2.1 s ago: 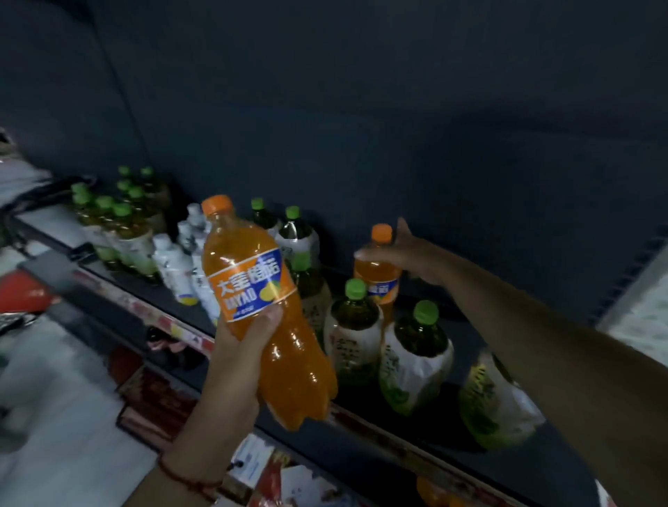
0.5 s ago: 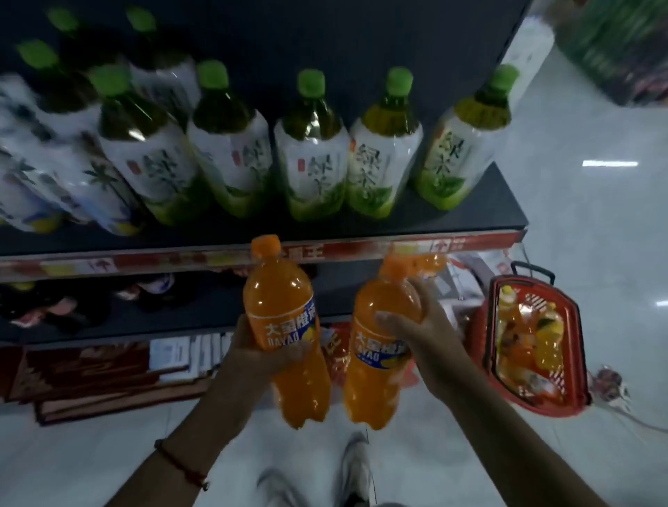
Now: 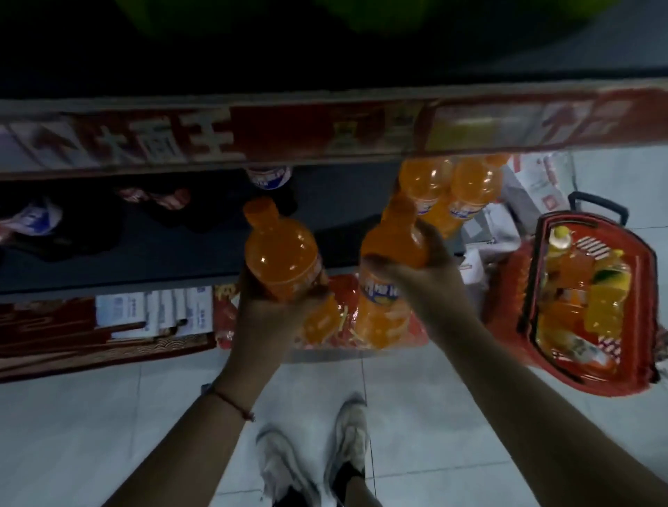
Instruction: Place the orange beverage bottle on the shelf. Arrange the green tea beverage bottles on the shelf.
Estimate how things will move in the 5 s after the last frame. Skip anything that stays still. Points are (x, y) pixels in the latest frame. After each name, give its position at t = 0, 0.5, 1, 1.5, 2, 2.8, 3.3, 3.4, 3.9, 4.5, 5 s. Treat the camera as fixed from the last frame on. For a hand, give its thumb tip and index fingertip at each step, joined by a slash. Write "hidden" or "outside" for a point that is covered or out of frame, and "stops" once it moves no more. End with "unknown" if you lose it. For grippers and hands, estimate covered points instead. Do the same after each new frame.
orange soda bottle: hidden (316, 219) (316, 219) (274, 251) (274, 251) hidden hidden hidden hidden hidden hidden
orange soda bottle: hidden (368, 212) (369, 214) (339, 261) hidden hidden hidden hidden hidden hidden hidden

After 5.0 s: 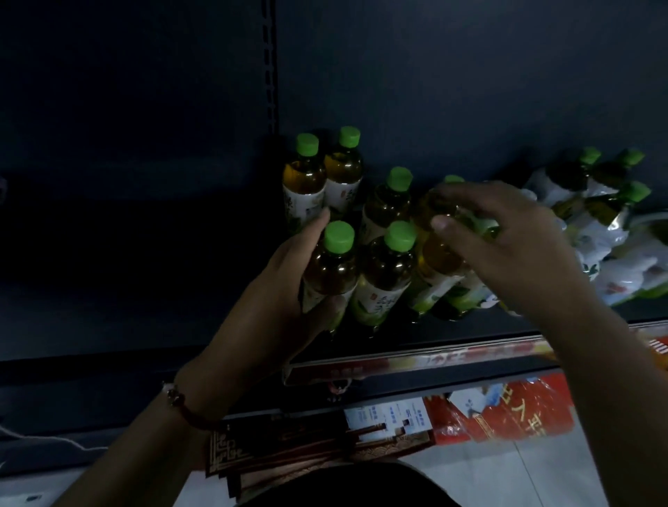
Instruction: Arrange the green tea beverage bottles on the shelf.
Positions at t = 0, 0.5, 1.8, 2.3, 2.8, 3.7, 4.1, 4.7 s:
small green tea bottle: (329, 280) (339, 285) (347, 309) (340, 299) (333, 288) stops
small green tea bottle: (438, 267) (437, 281) stops
small green tea bottle: (468, 291) (468, 291) (493, 274) (487, 285) stops
small green tea bottle: (387, 204) (387, 204) (387, 204) (387, 204) (387, 204) (379, 223) stops
small green tea bottle: (440, 201) (440, 201) (440, 201) (440, 201) (440, 201) (440, 201) (435, 218) (436, 219)
small green tea bottle: (304, 182) (304, 182) (304, 182) (304, 182) (304, 182) (325, 223) (334, 214) (334, 214)
left hand: (347, 295)/(324, 206) (399, 279)/(373, 196) (432, 287)/(402, 206) unknown
right hand: (436, 222)/(439, 186) (447, 254)/(458, 243) (508, 259)/(492, 234) (437, 249)/(412, 195) (392, 255)/(370, 219) (386, 217)/(362, 197) (436, 207)/(425, 192) (346, 149)/(346, 111)

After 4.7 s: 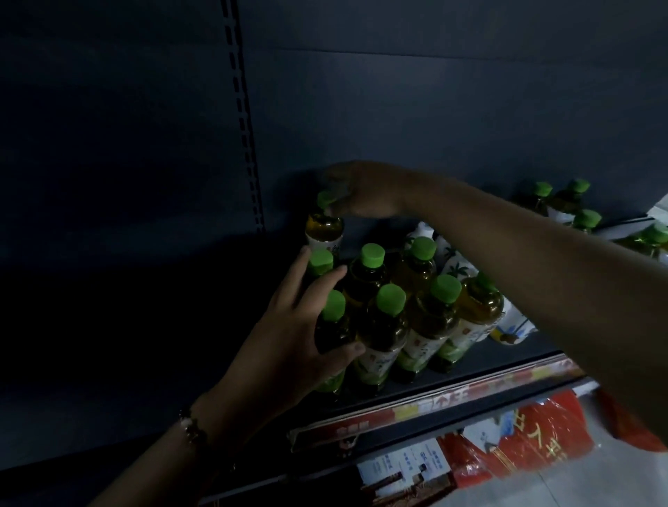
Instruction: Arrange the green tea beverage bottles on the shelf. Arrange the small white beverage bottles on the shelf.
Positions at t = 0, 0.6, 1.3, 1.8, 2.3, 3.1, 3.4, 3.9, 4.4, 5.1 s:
small green tea bottle: (429, 327) (429, 327) (429, 327) (429, 327) (429, 327) (429, 331) (430, 331) (437, 327) (465, 318) (465, 318)
small green tea bottle: (472, 319) (472, 319) (489, 290) (393, 203) (358, 237) stops
small green tea bottle: (325, 225) (320, 237) (335, 235) (314, 233) (312, 236) (307, 240) stops
small white bottle: hidden hidden hidden (495, 310) (495, 310) hidden hidden hidden hidden (488, 324)
left hand: (367, 352)/(351, 262) (368, 351)/(350, 263) (366, 250)/(350, 217) (333, 229)/(335, 224) (328, 216)/(324, 196) (345, 366)/(326, 285) (350, 368)/(327, 283) (388, 351)/(376, 276) (511, 362)/(488, 306) (502, 326)/(489, 278)
right hand: (326, 212)/(322, 177) (319, 243)/(305, 217) (501, 267)/(500, 251) (401, 183)/(397, 163) (361, 232)/(348, 208) (428, 328)/(413, 279) (436, 333)/(415, 283) (439, 329)/(421, 267) (494, 315)/(475, 274) (535, 301)/(520, 277)

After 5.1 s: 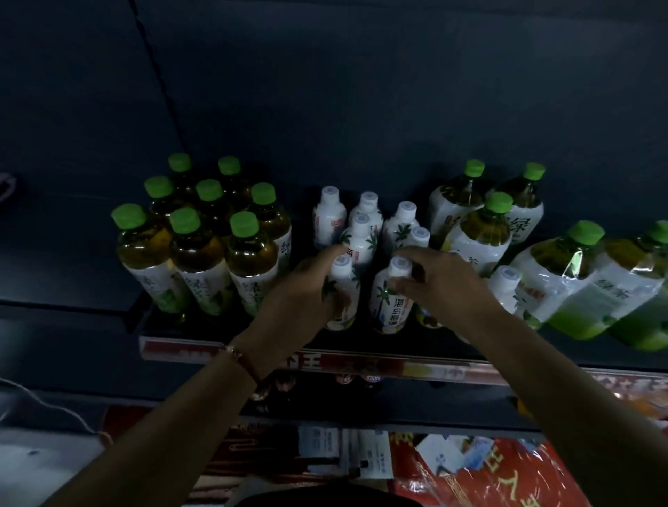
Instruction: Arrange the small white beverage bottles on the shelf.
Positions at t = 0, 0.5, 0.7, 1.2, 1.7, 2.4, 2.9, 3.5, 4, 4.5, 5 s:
small white bottle: (341, 293) (331, 294) (330, 293) (328, 290) stops
small white bottle: (391, 297) (372, 299) stops
small white bottle: hidden (428, 308) (441, 290) (416, 302) stops
small white bottle: (359, 241) (359, 241) (359, 241) (359, 241) (364, 238) (332, 246) (327, 242) stops
small white bottle: (415, 245) (415, 245) (415, 245) (415, 245) (416, 246) (370, 244) stops
small white bottle: (329, 217) (329, 217) (329, 217) (329, 217) (329, 217) (329, 217) (329, 217) (329, 217) (329, 217) (329, 217) (329, 195)
small white bottle: (366, 211) (366, 211) (366, 211) (366, 211) (366, 211) (366, 211) (366, 211) (366, 211) (363, 213) (340, 223) (338, 219)
small white bottle: (401, 225) (401, 225) (401, 225) (401, 225) (401, 225) (402, 232) (402, 237) (412, 254) stops
left hand: (348, 296)/(345, 243) (340, 302)/(331, 239) (373, 307)/(375, 243) (366, 314)/(376, 254) (369, 225)/(365, 223) (340, 230)/(329, 231) (360, 307)/(360, 251) (357, 308)/(357, 243) (359, 312)/(353, 239) (349, 301)/(345, 238) (346, 306)/(343, 241)
right hand: (391, 278)/(391, 253) (384, 260)/(385, 247) (443, 262)/(441, 234) (407, 286)/(414, 269) (409, 239)/(412, 234) (362, 241)/(352, 233) (400, 229)/(392, 219) (365, 243)/(360, 236) (350, 209)/(351, 189) (340, 223)/(333, 214) (332, 185)/(345, 184)

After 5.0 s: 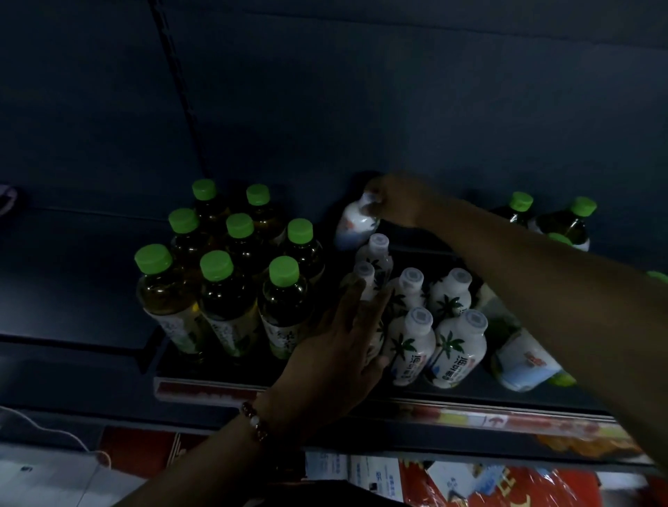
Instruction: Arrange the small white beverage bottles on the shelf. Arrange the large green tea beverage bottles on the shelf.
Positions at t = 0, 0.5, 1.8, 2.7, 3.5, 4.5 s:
small white bottle: (374, 344) (374, 344) (374, 344) hidden (369, 320) (349, 332)
small white bottle: (458, 349) (458, 349) (458, 349) (458, 349) (459, 351) (478, 350)
small white bottle: (527, 359) (527, 359) (538, 358) (446, 255) stops
small white bottle: (358, 222) (408, 256) stops
large green tea bottle: outside outside outside outside outside (652, 341)
left hand: (388, 356)/(386, 285) (359, 365)/(384, 307) (435, 367)/(443, 309) (418, 368)/(418, 292) (373, 354)/(393, 305) (579, 294)/(565, 252)
right hand: (363, 213)/(378, 212) (409, 257)/(407, 249) (551, 348)/(530, 319) (437, 250)/(443, 241) (465, 354)/(453, 297) (649, 314)/(652, 271)

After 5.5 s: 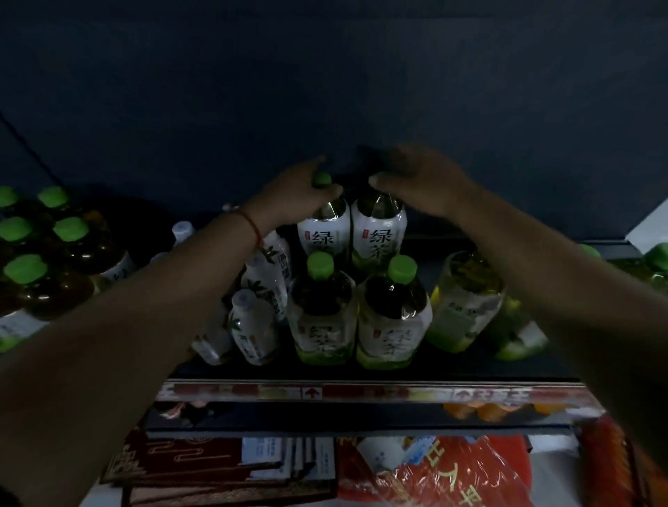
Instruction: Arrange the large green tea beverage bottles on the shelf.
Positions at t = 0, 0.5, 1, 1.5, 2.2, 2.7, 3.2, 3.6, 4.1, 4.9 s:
large green tea bottle: (324, 225) (326, 242) stops
large green tea bottle: (378, 228) (388, 243) (391, 234) stops
large green tea bottle: (322, 312) (322, 312) (322, 312) (324, 304) (318, 294) stops
large green tea bottle: (466, 300) (466, 300) (466, 300) (466, 300) (476, 309) (467, 313) (468, 308) (465, 301) stops
large green tea bottle: (527, 324) (527, 324) (527, 324) (527, 324) (542, 305) (551, 306) (502, 269) (449, 234) (446, 237) (453, 234)
left hand: (341, 187)/(331, 164) (337, 227)/(339, 202) (329, 218)/(327, 188) (334, 322)/(330, 234) (510, 277)/(516, 215) (507, 290)/(510, 271) (491, 291)/(496, 233) (404, 324)/(407, 251) (391, 326)/(402, 253) (481, 314)/(472, 258)
right hand: (369, 178)/(377, 152) (383, 231)/(387, 216) (387, 256)/(383, 199) (385, 316)/(382, 233) (559, 279)/(581, 241) (565, 278)/(568, 257) (502, 214)/(516, 215) (448, 224)/(466, 214) (450, 221)/(462, 229) (529, 299)/(527, 248)

